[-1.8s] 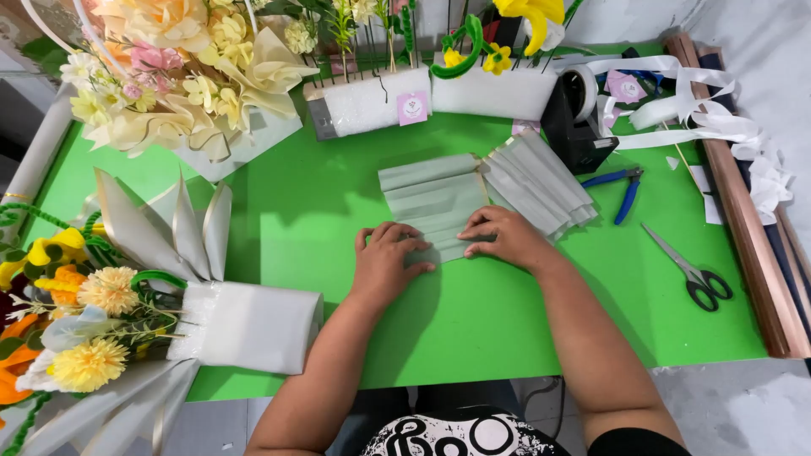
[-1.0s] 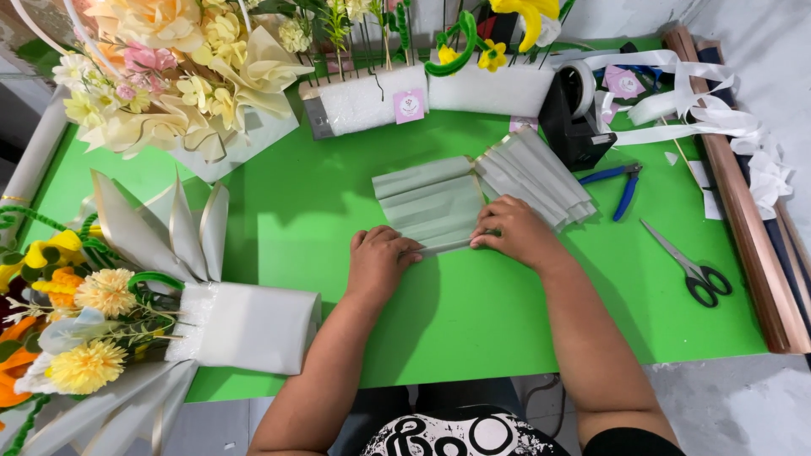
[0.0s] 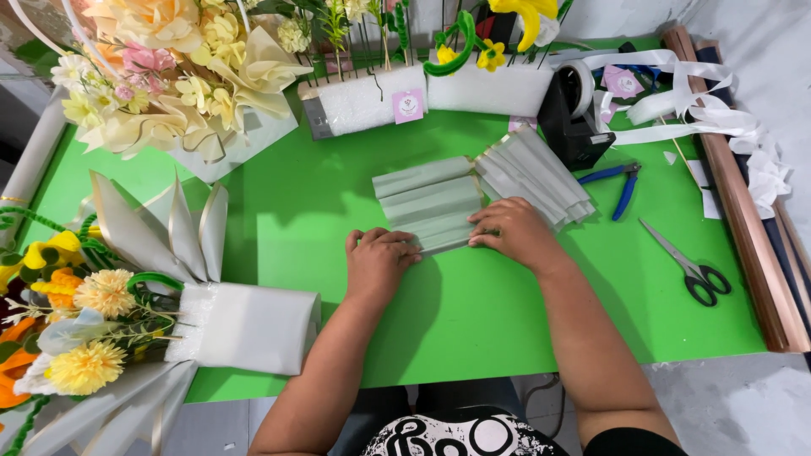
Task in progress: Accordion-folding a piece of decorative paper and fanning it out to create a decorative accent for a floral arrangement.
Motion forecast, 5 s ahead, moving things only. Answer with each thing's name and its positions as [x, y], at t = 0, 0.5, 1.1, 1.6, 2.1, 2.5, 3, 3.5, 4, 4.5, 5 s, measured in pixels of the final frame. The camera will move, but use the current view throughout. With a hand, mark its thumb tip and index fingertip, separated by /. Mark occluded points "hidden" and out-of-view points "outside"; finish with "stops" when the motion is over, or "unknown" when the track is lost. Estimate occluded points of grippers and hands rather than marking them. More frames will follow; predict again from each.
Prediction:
left hand: [416, 257]/[414, 253] [415, 259]/[413, 253] [414, 257]/[414, 253] [415, 259]/[413, 251] [421, 260]/[419, 246] [421, 257]/[421, 246] [414, 256]/[416, 239] [413, 255]/[411, 250] [414, 252]/[414, 250] [413, 252]/[420, 234] [406, 254]/[408, 248]
right hand: [474, 243]/[476, 238] [469, 245]/[472, 239] [471, 243]/[475, 237] [468, 245]/[472, 229] [472, 232]/[472, 222] [465, 263]/[466, 241] [471, 247]/[472, 238] stops

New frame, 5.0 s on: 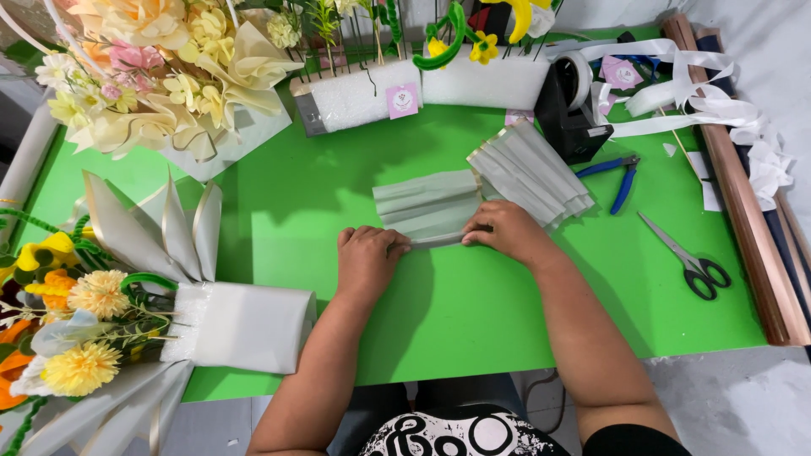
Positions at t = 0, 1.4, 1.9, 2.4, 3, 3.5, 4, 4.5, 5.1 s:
gray pleated paper with gold edge: [430, 209] [434, 218] [432, 216] [432, 216] [433, 220] [433, 222] [432, 218] [433, 222] [433, 225]
right hand: [465, 242]/[466, 233] [466, 238]/[463, 215] [470, 239]/[474, 233] [468, 238]/[474, 233] [470, 237]/[473, 232] [470, 239]/[471, 228] [471, 237]/[476, 231] stops

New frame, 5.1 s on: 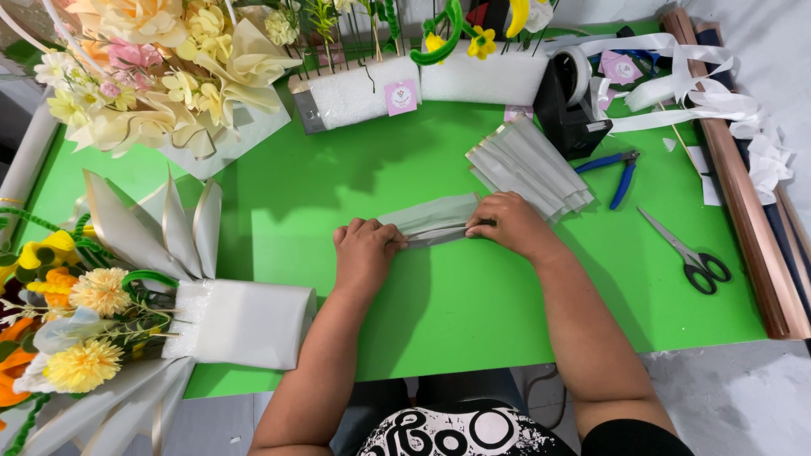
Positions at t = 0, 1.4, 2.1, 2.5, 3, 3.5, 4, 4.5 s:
left hand: [397, 248]/[396, 246] [401, 247]/[404, 236] [401, 249]/[402, 234] [401, 250]/[400, 232] [399, 251]/[394, 238] [400, 248]/[392, 242] [446, 252]/[430, 212] [438, 233]/[438, 220]
right hand: [470, 235]/[475, 228] [471, 235]/[470, 218] [468, 235]/[468, 213] [469, 233]/[471, 223] [470, 232]/[473, 225] [469, 226]/[473, 223] [460, 214]/[463, 210] [453, 214]/[460, 211]

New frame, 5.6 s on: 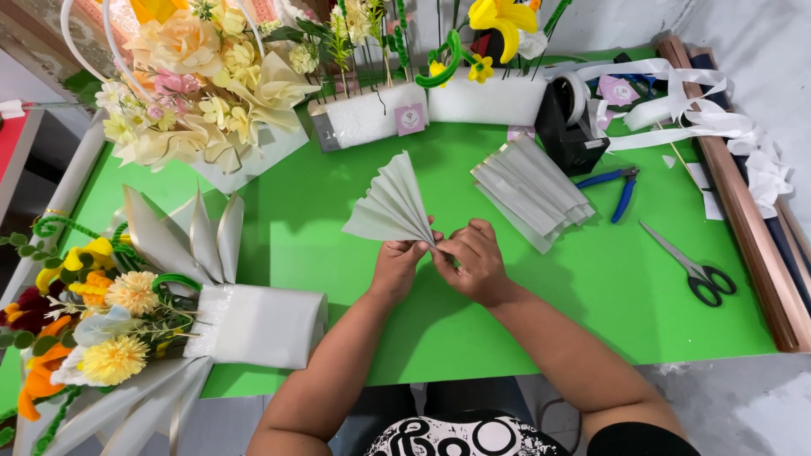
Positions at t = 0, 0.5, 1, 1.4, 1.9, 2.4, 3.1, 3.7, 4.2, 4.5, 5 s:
gray pleated paper with gold edge: [398, 209] [395, 208] [358, 214] [444, 270] [443, 260] [437, 215] [418, 213] [405, 206] [437, 225] [446, 233] [445, 237]
left hand: [430, 245]/[429, 220] [423, 243]/[424, 232] [393, 229]/[400, 227] [428, 247]/[428, 252] [425, 237]/[428, 245] [430, 240]/[433, 220] [429, 230]/[430, 226] [431, 231]/[435, 217] [436, 252]/[441, 238] [438, 260]/[440, 251] [438, 264]/[437, 258]
right hand: [434, 248]/[437, 248] [428, 252]/[433, 250] [436, 281]/[455, 211] [482, 217]/[448, 265] [444, 258]/[437, 262] [447, 236]/[447, 227] [436, 239]/[433, 210] [442, 239]/[431, 211] [471, 226]/[475, 182] [468, 233]/[471, 214] [477, 230]/[494, 221]

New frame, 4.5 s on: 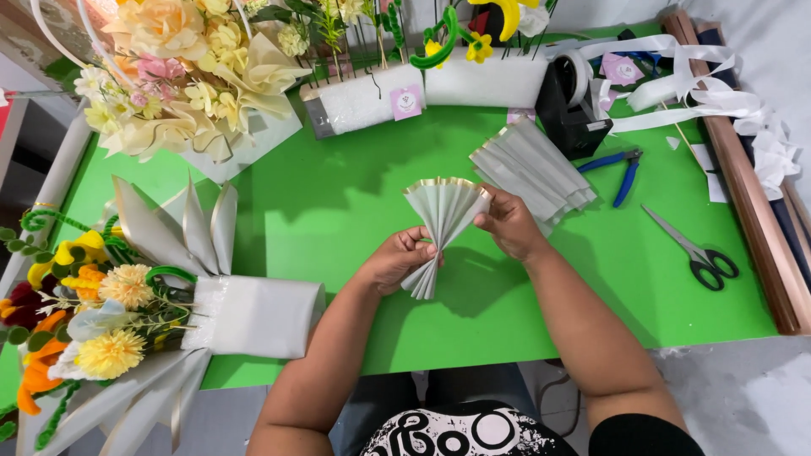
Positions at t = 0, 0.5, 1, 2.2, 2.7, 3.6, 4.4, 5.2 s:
gray pleated paper with gold edge: [444, 222] [443, 225] [432, 211] [421, 207] [415, 211] [410, 207] [404, 194] [437, 221]
left hand: [436, 249]/[438, 239] [436, 253]/[434, 247] [428, 233]/[424, 226] [430, 224]/[428, 217] [427, 230]/[425, 219] [419, 225]/[416, 215] [418, 215]/[426, 220] [440, 247]/[447, 244]
right hand: [466, 221]/[469, 202] [476, 217]/[493, 208] [456, 232]/[463, 191] [434, 239]/[438, 235] [431, 239]/[436, 230] [434, 224]/[430, 215] [425, 227]/[430, 204] [474, 214]/[470, 180]

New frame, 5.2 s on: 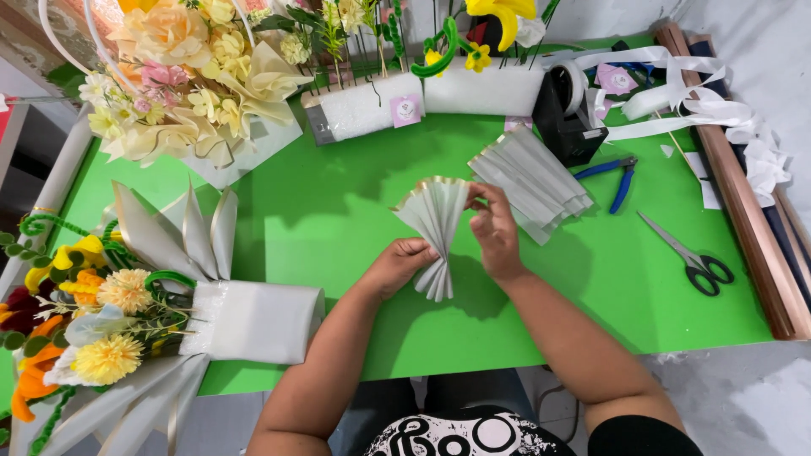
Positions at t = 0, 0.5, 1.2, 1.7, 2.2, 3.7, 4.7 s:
gray pleated paper with gold edge: [436, 225] [452, 240] [460, 242] [418, 206] [420, 210] [471, 192] [473, 202]
left hand: [439, 251]/[446, 249] [443, 266]/[447, 265] [438, 268]/[443, 269] [423, 228]/[427, 228] [418, 227]/[419, 221] [395, 214]/[397, 201] [375, 211]/[380, 203]
right hand: [473, 218]/[469, 185] [484, 210]/[488, 216] [493, 212]/[491, 216] [475, 213]/[466, 192] [433, 230]/[431, 223] [484, 211]/[488, 205] [498, 210]/[499, 206]

